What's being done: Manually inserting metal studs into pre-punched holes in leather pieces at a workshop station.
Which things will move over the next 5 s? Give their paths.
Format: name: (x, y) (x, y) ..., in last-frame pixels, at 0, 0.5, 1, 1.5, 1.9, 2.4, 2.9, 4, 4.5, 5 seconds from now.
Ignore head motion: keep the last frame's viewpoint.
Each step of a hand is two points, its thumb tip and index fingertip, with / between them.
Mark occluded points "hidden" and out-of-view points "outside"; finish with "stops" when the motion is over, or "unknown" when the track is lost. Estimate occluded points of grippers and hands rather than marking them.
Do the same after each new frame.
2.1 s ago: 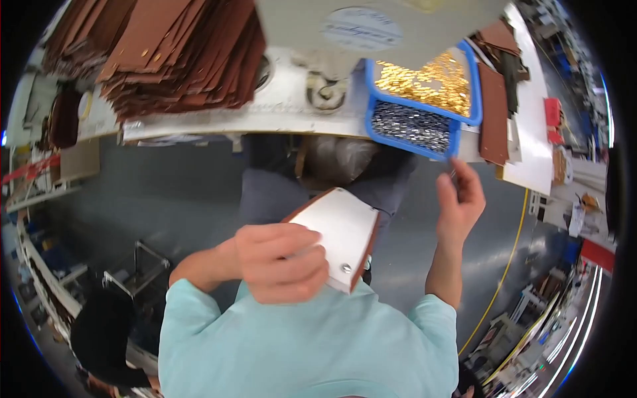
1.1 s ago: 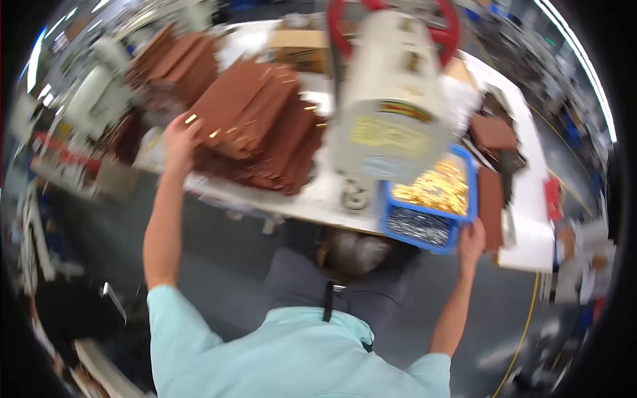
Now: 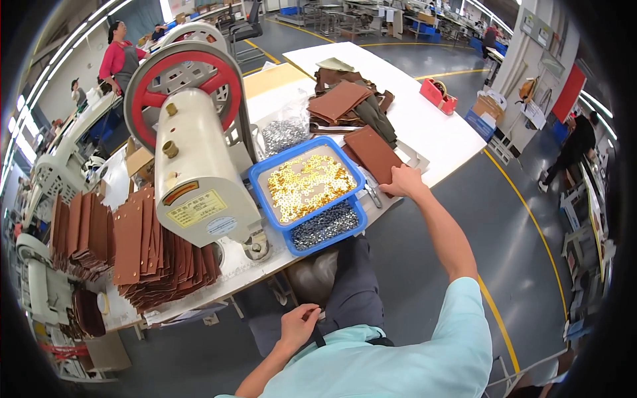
brown leather piece: (374, 153) (374, 153) (378, 156) (374, 157) (391, 150) (326, 222) (314, 222) (309, 259) (299, 292) (293, 290)
left hand: (319, 311)/(317, 306) (301, 319)/(298, 316) (298, 315)/(295, 313) (300, 314)/(297, 313) (311, 308)/(308, 304) (341, 247)/(334, 219) (309, 242)/(347, 226) (305, 249)/(302, 231) (289, 278)/(294, 271) (288, 279)/(295, 269)
right hand: (384, 191)/(398, 179) (382, 193)/(396, 173) (383, 195)/(395, 169) (391, 194)/(397, 169) (410, 165)/(413, 163) (392, 276)/(384, 268) (360, 279)/(347, 272) (331, 329)/(324, 319) (333, 184)/(334, 176) (335, 171)/(336, 168)

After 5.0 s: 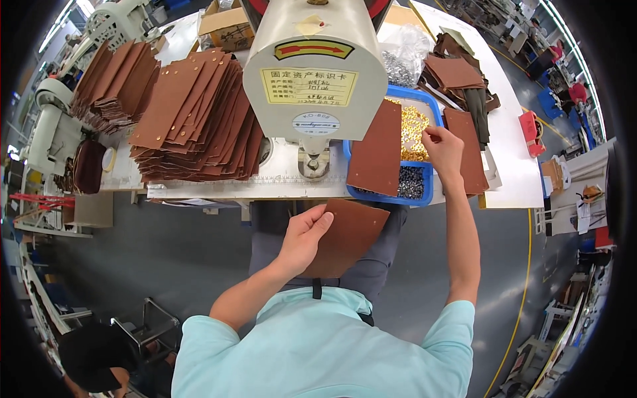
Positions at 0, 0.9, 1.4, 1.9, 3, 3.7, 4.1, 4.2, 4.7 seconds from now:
brown leather piece: (344, 237) (350, 258) (352, 260) (361, 254) (323, 248) (336, 261) (342, 264) (346, 268) (348, 240)
left hand: (331, 215)/(341, 209) (345, 234)/(355, 229) (348, 252)/(352, 239) (346, 256)/(343, 249) (345, 281)/(344, 279) (335, 277)/(340, 273) (336, 277)/(344, 266) (339, 274)/(351, 252) (330, 254)/(350, 227)
right hand: (423, 133)/(425, 131) (356, 239)/(363, 235) (359, 244)/(365, 235) (403, 184)/(403, 178) (352, 276)/(352, 276) (347, 285)/(347, 273) (353, 276)/(350, 268) (353, 273)/(349, 267) (423, 137)/(423, 131)

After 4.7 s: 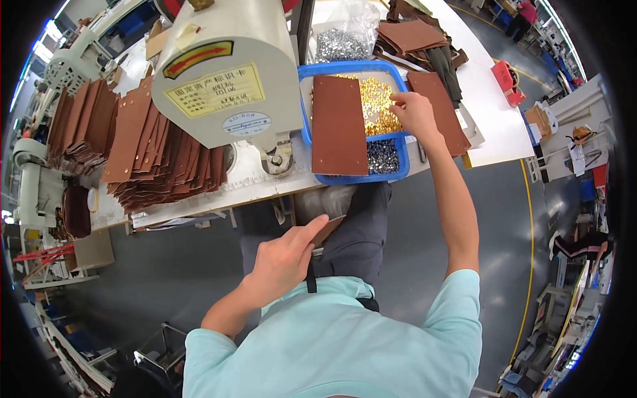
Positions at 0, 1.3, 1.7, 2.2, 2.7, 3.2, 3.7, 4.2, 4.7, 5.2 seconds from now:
brown leather piece: (324, 231) (321, 244) (325, 254) (324, 234) (321, 237) (325, 248) (317, 252) (331, 260) (333, 243) (328, 249)
left hand: (310, 248)/(322, 217) (314, 228)/(322, 223) (322, 238)/(331, 230) (314, 253)/(318, 248) (308, 261)/(311, 262) (315, 265)/(318, 258) (313, 264)/(315, 262) (317, 267)/(317, 260) (315, 267)/(318, 261) (320, 267)/(319, 259)
right hand: (389, 107)/(388, 101) (344, 213)/(345, 204) (333, 236)/(335, 223) (380, 173)/(378, 165) (390, 154)/(388, 152) (344, 251)/(338, 240) (330, 254)/(327, 247) (334, 273)/(328, 251) (335, 265)/(332, 256) (340, 259)/(340, 255)

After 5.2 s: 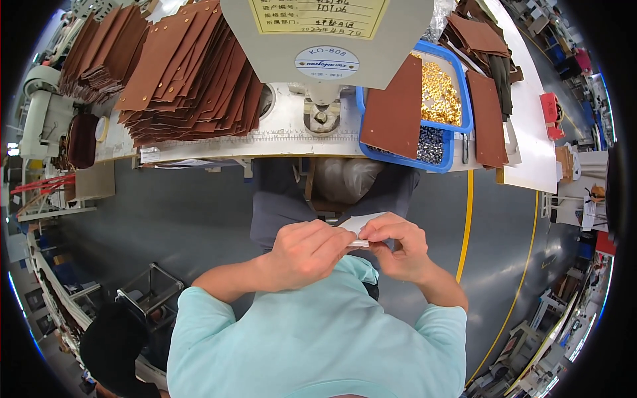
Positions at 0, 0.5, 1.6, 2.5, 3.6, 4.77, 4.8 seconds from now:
brown leather piece: (359, 227) (362, 234) (354, 215) (344, 226) (356, 213) (333, 220) (333, 220)
left hand: (345, 244)/(349, 236) (359, 251)/(356, 229) (339, 201)/(339, 196) (351, 193)/(359, 173) (341, 209)/(344, 198) (343, 240)/(350, 235) (343, 240)/(350, 235)
right hand: (367, 240)/(372, 237) (362, 234)/(369, 238) (434, 110)/(433, 104) (365, 187)/(367, 180) (419, 168)/(417, 161) (367, 232)/(361, 227) (367, 232)/(359, 228)

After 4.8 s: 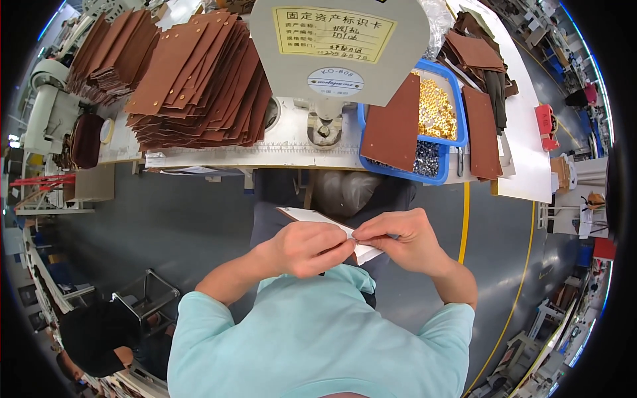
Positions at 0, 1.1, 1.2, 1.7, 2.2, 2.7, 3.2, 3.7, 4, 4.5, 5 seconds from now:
brown leather piece: (333, 228) (363, 246) (364, 242) (352, 234) (361, 230) (353, 217) (344, 201) (347, 217) (352, 218) (349, 226) (364, 220)
left hand: (343, 247)/(350, 242) (347, 243)/(349, 237) (345, 245)/(348, 239) (351, 244)/(363, 205) (349, 236)/(354, 207) (335, 220)/(335, 209) (330, 214)/(331, 205) (351, 226)/(362, 203) (351, 229)/(362, 211) (354, 215)/(354, 208) (349, 241)/(350, 237)
right hand: (366, 240)/(359, 235) (361, 254)/(358, 236) (359, 252)/(357, 236) (368, 233)/(369, 238) (381, 204)/(386, 190) (420, 127)/(418, 123) (407, 170)/(410, 168) (360, 218)/(366, 210) (358, 218)/(365, 209) (384, 203)/(381, 197) (426, 154)/(426, 149)

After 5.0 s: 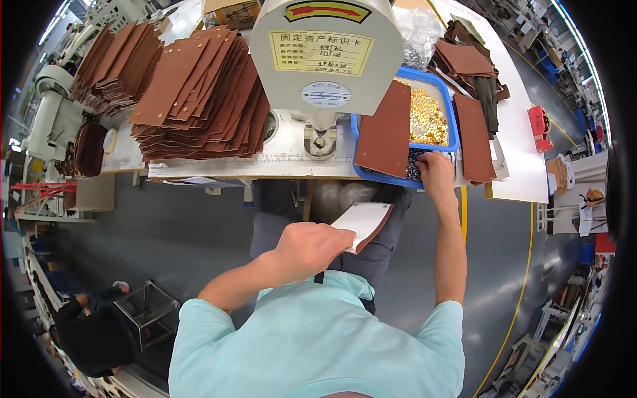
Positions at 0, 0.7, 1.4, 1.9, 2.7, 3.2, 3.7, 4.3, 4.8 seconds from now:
brown leather piece: (359, 225) (347, 231) (341, 238) (349, 251) (349, 252) (336, 226) (154, 67) (174, 78) (174, 78)
left hand: (345, 245)/(346, 241) (349, 253)/(349, 255) (345, 255)/(344, 256) (344, 254)/(347, 249) (355, 265)/(354, 238) (307, 233)/(304, 214) (129, 48)/(133, 44) (316, 240)/(317, 226) (329, 231)/(330, 221)
right hand: (420, 161)/(420, 157) (375, 240)/(373, 235) (357, 255)/(352, 252) (360, 252)/(351, 245) (353, 255)/(353, 250) (350, 246)/(363, 201) (380, 208)/(382, 190) (461, 150)/(484, 144) (473, 146)/(473, 150)

